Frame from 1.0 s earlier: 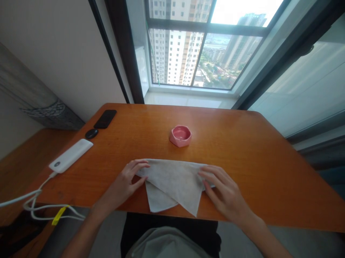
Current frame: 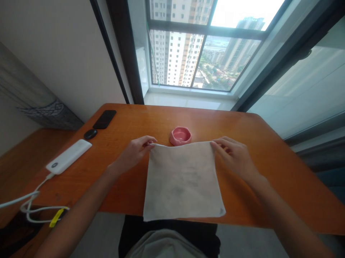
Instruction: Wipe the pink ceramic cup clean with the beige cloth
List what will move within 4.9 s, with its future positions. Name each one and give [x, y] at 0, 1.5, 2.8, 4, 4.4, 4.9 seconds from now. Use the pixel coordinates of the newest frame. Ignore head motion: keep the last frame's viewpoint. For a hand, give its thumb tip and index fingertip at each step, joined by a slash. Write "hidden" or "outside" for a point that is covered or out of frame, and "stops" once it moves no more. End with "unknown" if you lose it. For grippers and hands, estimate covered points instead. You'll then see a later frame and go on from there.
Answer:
beige cloth: [183, 181] [180, 186] [181, 188] [176, 189] [181, 190] [168, 186]
left hand: [156, 145]/[156, 144] [138, 202]/[144, 202] [175, 187]/[176, 169] [149, 195]/[156, 181] [140, 211]/[156, 196] [133, 209]/[138, 197]
right hand: [213, 143]/[211, 149] [228, 203]/[217, 195] [181, 190]/[184, 169] [191, 177]/[195, 158] [186, 227]/[173, 219] [155, 220]/[151, 219]

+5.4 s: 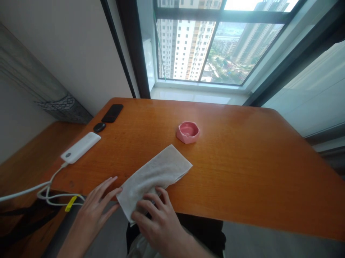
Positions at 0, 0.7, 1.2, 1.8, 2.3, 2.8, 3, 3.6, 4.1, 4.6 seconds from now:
beige cloth: [153, 179] [152, 202] [164, 189] [169, 183] [171, 183] [172, 182] [173, 182] [172, 182] stops
left hand: [116, 201]/[121, 190] [113, 211]/[115, 208] [143, 178]/[143, 179] [164, 160]/[163, 160] [166, 158]/[165, 159] [166, 158]/[166, 155] [169, 172]/[170, 163] [166, 177]/[173, 161] [169, 178]/[173, 161] [160, 180]/[169, 168]
right hand: [136, 218]/[132, 216] [140, 254]/[139, 248] [171, 213]/[170, 211] [189, 178]/[188, 178] [188, 175]/[188, 177] [190, 176]/[188, 175] [190, 177]/[188, 173] [168, 192]/[172, 170] [167, 193]/[171, 172] [162, 208]/[171, 176]

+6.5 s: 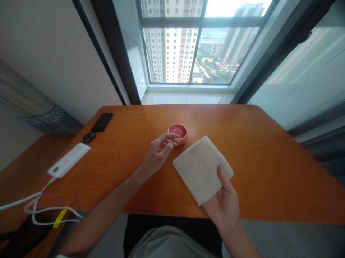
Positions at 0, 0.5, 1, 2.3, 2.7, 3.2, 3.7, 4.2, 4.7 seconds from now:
beige cloth: [203, 169] [191, 119] [173, 130] [175, 132] [176, 134] [174, 139] [181, 129] [185, 128] [186, 130]
left hand: [174, 142]/[179, 139] [167, 126]/[171, 123] [166, 126]/[173, 127] [167, 128]/[173, 125] [167, 128]/[172, 126] [168, 129]/[174, 126] [173, 135]/[173, 122] [181, 156]/[182, 133] [179, 156]/[179, 135]
right hand: [219, 165]/[201, 161] [190, 134]/[192, 115] [176, 145]/[169, 125] [176, 145]/[170, 136] [177, 145]/[172, 141] [180, 148]/[176, 145] [181, 137]/[179, 136] [183, 128]/[181, 132] [184, 131]/[180, 135]

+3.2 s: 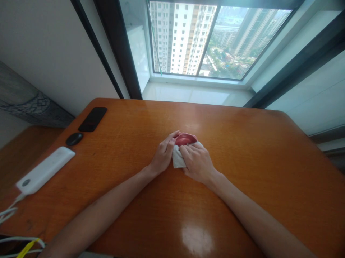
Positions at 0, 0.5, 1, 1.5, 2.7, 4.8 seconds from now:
beige cloth: [182, 155] [195, 148] [203, 150] [205, 154] [202, 156] [311, 176]
pink ceramic cup: [185, 143] [185, 147] [188, 152] [185, 154] [184, 156] [278, 142]
left hand: [174, 138]/[180, 133] [180, 149]/[182, 131] [188, 174]/[193, 147] [185, 175]/[189, 150] [186, 175]/[186, 141] [177, 148]/[185, 139]
right hand: [186, 162]/[182, 158] [190, 151]/[187, 148] [195, 141]/[190, 144] [197, 145]/[190, 148] [196, 147]/[187, 151] [301, 191]/[309, 165]

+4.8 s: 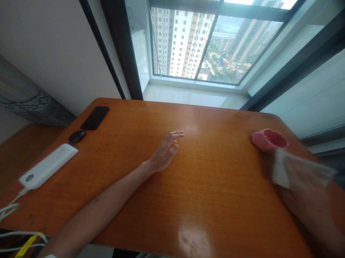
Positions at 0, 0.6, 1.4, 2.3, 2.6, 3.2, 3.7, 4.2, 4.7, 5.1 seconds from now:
beige cloth: [299, 172] [293, 177] stops
left hand: [178, 145]/[185, 137] [170, 139]/[172, 130] unknown
right hand: [291, 187]/[298, 163] [202, 157]/[204, 138] [183, 148]/[184, 133] [212, 127]/[207, 122] [264, 125]/[267, 124] [257, 127]/[264, 126] stops

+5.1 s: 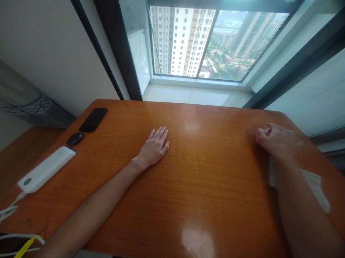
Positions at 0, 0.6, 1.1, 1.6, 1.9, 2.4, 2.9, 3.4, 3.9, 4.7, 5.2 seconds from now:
pink ceramic cup: [271, 139] [270, 139] [201, 141] [179, 152] [182, 152] stops
right hand: [261, 126]/[268, 126] [262, 127]/[269, 126] [191, 139]/[189, 129] [166, 155]/[162, 141] [205, 131]/[204, 121] [202, 136]/[204, 126] [202, 136]/[204, 126] [202, 136]/[204, 126] [271, 167]/[276, 155] [273, 168]/[284, 157] unknown

